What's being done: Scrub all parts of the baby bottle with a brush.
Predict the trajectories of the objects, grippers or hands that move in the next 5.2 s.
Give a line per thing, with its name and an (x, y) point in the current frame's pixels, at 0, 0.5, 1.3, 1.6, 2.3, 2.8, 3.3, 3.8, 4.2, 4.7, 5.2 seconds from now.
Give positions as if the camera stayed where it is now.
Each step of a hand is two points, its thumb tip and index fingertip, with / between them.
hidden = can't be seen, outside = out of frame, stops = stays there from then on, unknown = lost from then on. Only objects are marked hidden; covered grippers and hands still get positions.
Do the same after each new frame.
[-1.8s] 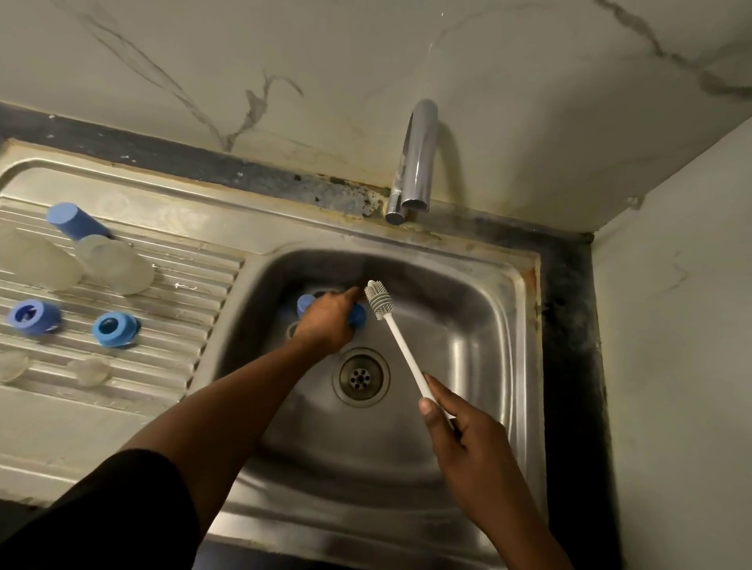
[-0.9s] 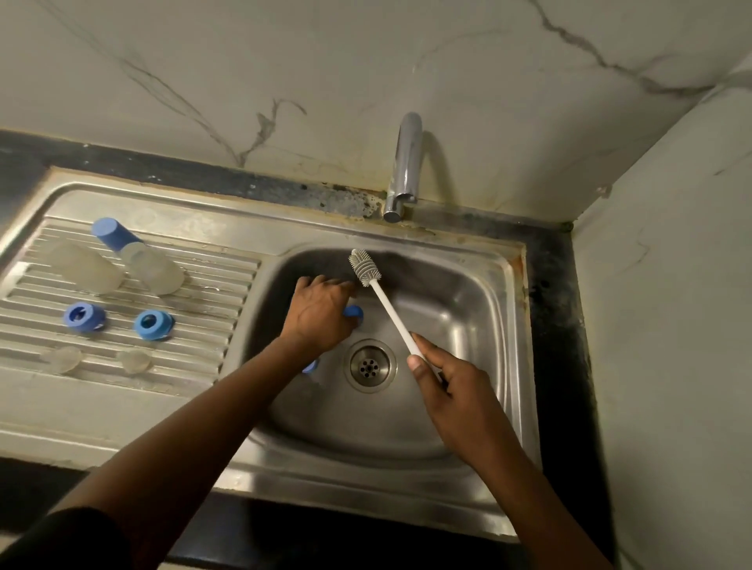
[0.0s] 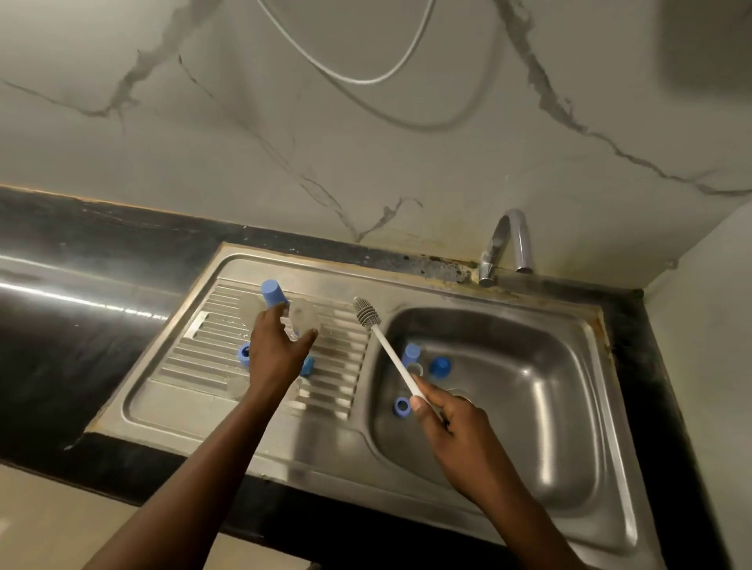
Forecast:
white bottle brush with grey bristles: (399, 365) (383, 361) (384, 336) (387, 351) (387, 349) (386, 338) (388, 332) (392, 350) (386, 322) (387, 355) (388, 324)
clear baby bottle with colourful print: (303, 317) (300, 313) (331, 305) (321, 301) (329, 303) (340, 310) (343, 315) (340, 304) (352, 308) (315, 289) (340, 301)
left hand: (316, 333)/(288, 309) (315, 321)/(295, 309) (315, 294)/(329, 294) (303, 291)/(313, 292) (309, 295)/(319, 293) (323, 305)/(346, 303) (340, 305)/(341, 301) (329, 299)/(339, 296) (343, 303)/(353, 299) (305, 285)/(319, 283) (323, 295)/(342, 293)
right hand: (416, 400)/(409, 375) (398, 394)/(390, 369) (400, 369)/(393, 339) (414, 390)/(401, 359) (409, 387)/(400, 358) (406, 374)/(400, 343) (407, 368)/(403, 336) (412, 384)/(403, 357) (401, 353)/(399, 322) (408, 390)/(399, 361) (406, 358)/(403, 326)

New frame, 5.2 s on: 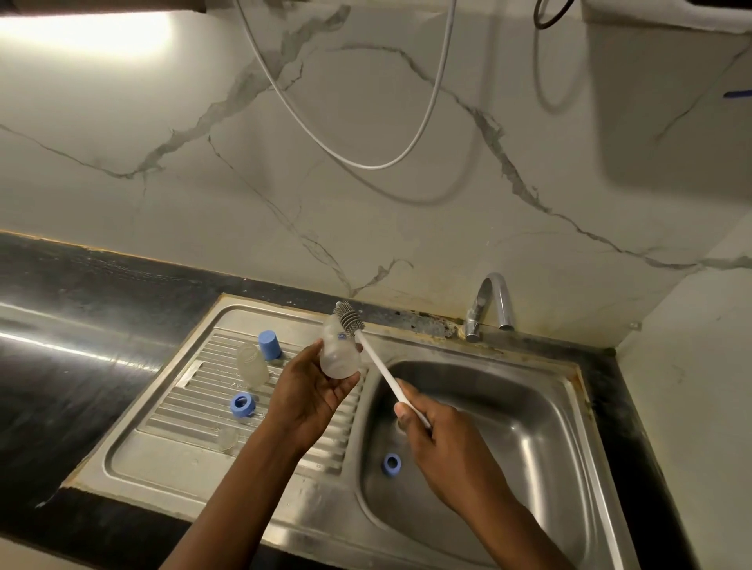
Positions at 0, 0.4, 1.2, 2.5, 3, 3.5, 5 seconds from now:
white bottle brush with grey bristles: (384, 371) (383, 396) (387, 372) (397, 414) (401, 393) (396, 423) (404, 396)
clear baby bottle with colourful print: (338, 349) (324, 340) (350, 361) (338, 364) (370, 382) (338, 369) (356, 365)
left hand: (324, 344)/(341, 342) (319, 335)/(326, 333) (342, 349)/(353, 348) (327, 354)/(341, 357) (357, 372)/(374, 374) (326, 360)/(344, 361) (347, 364)/(362, 362)
right hand: (401, 404)/(398, 374) (403, 428)/(395, 398) (406, 402)/(401, 372) (419, 447)/(411, 415) (421, 429)/(415, 395) (421, 458)/(411, 426) (420, 427)/(411, 400)

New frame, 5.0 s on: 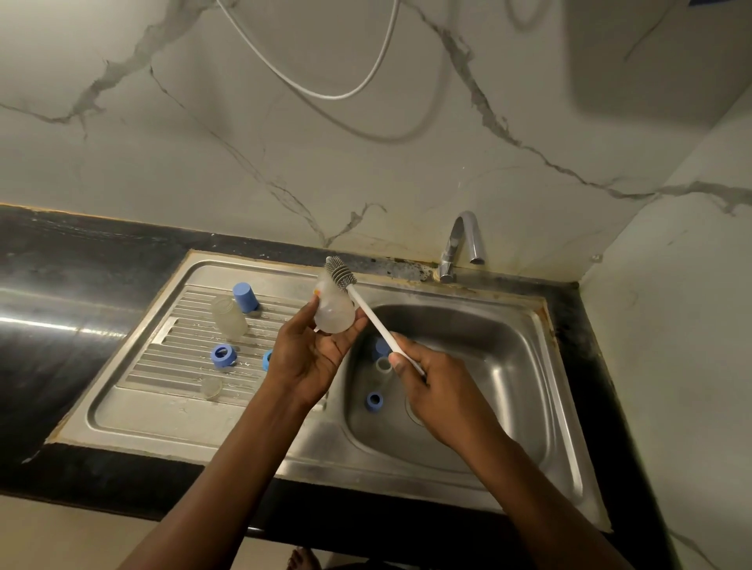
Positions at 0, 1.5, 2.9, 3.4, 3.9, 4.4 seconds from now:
white bottle brush with grey bristles: (380, 327) (382, 336) (387, 342) (382, 328) (378, 343) (385, 324)
clear baby bottle with colourful print: (333, 303) (324, 304) (324, 302) (334, 308) (311, 291) (311, 300)
left hand: (323, 303)/(338, 301) (322, 297)/(322, 299) (309, 302)/(323, 297) (324, 299)/(334, 302) (299, 286)/(314, 290) (301, 292)/(315, 283)
right hand: (396, 353)/(387, 330) (404, 366)/(399, 339) (409, 376)/(401, 349) (401, 360)/(396, 334) (400, 377)/(390, 349) (407, 356)/(400, 327)

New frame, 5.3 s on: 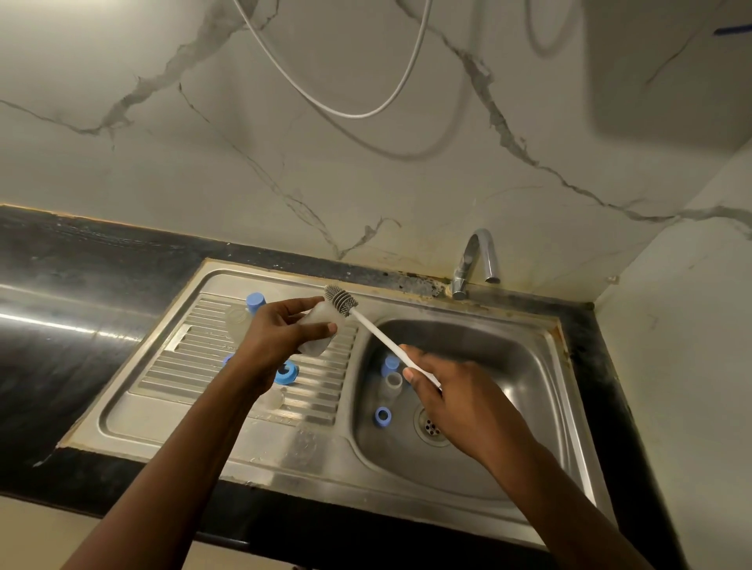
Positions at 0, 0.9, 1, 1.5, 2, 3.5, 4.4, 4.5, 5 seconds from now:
white bottle brush with grey bristles: (389, 343) (395, 331) (396, 330) (396, 347) (392, 347) (404, 338) (400, 344) (399, 344) (405, 343)
clear baby bottle with colourful print: (317, 327) (328, 311) (328, 312) (321, 319) (326, 331) (337, 319) (343, 320) (358, 330) (317, 313)
left hand: (328, 328)/(319, 304) (344, 313)/(329, 293) (336, 306)/(329, 295) (313, 303)/(332, 314) (334, 323)/(336, 325) (332, 304)/(349, 319) (338, 316)/(342, 310) (351, 325)/(357, 318) (304, 303)/(310, 302)
right hand: (413, 367)/(406, 342) (418, 364)/(414, 333) (420, 365)/(414, 333) (422, 382)/(415, 350) (417, 382)/(410, 350) (427, 382)/(422, 341) (415, 366)/(402, 351) (415, 364)/(401, 351) (430, 372)/(415, 347)

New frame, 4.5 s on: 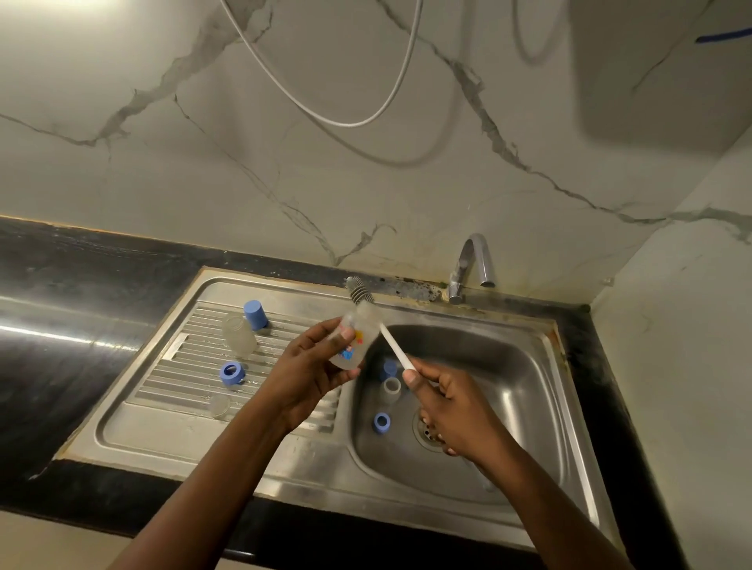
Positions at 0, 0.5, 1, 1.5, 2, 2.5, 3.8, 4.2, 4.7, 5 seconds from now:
white bottle brush with grey bristles: (396, 349) (402, 348) (393, 362) (375, 390) (373, 383) (368, 376) (381, 370) (374, 383) (394, 391) (409, 399)
clear baby bottle with colourful print: (355, 336) (314, 319) (302, 320) (313, 336) (318, 334) (310, 334) (322, 327) (322, 324) (341, 335) (352, 337)
left hand: (348, 331)/(354, 324) (301, 309)/(307, 308) (292, 300)/(296, 302) (313, 316)/(315, 310) (310, 306)/(320, 309) (305, 311)/(309, 313) (319, 301)/(313, 304) (316, 297)/(314, 300) (340, 310)/(334, 312) (350, 310)/(348, 312)
right hand: (412, 369)/(398, 356) (427, 377)/(412, 352) (422, 389)/(408, 371) (392, 405)/(374, 394) (400, 402)/(381, 378) (392, 399)/(380, 368) (400, 390)/(391, 363) (387, 397)/(372, 378) (405, 403)/(391, 376) (423, 408)/(405, 381)

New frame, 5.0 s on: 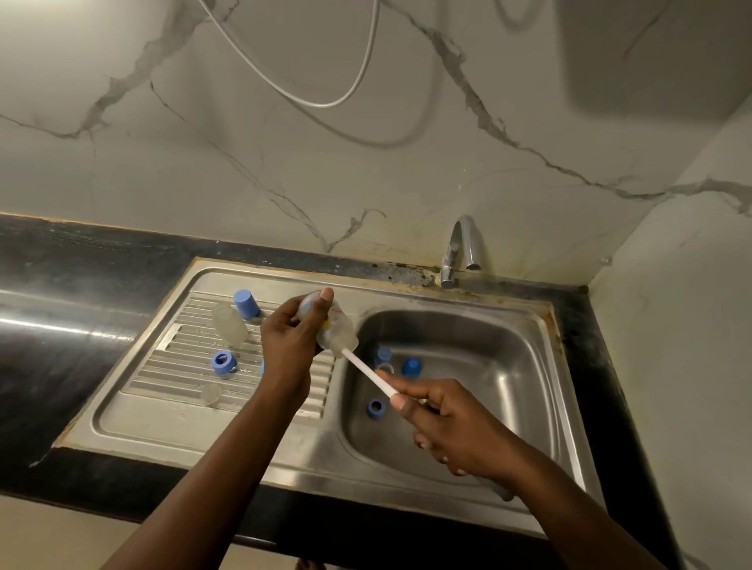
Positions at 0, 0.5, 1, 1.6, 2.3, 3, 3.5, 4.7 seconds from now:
white bottle brush with grey bristles: (383, 385) (406, 375) (429, 393) (420, 383) (439, 388) (462, 380) (478, 378) (479, 376)
clear baby bottle with colourful print: (329, 324) (343, 320) (347, 332) (338, 338) (349, 341) (354, 352) (409, 386) (409, 382)
left hand: (325, 297)/(326, 299) (344, 293)/(334, 294) (341, 305)/(337, 311) (331, 306)/(327, 316) (341, 310)/(333, 320) (341, 325)/(345, 336) (413, 363)/(409, 376) (398, 381)/(405, 390)
right hand: (397, 394)/(380, 367) (426, 396)/(409, 365) (445, 400)/(427, 375) (465, 434)/(430, 385) (463, 410)/(444, 378) (488, 411)/(471, 381) (501, 405)/(490, 373) (504, 404)/(493, 377)

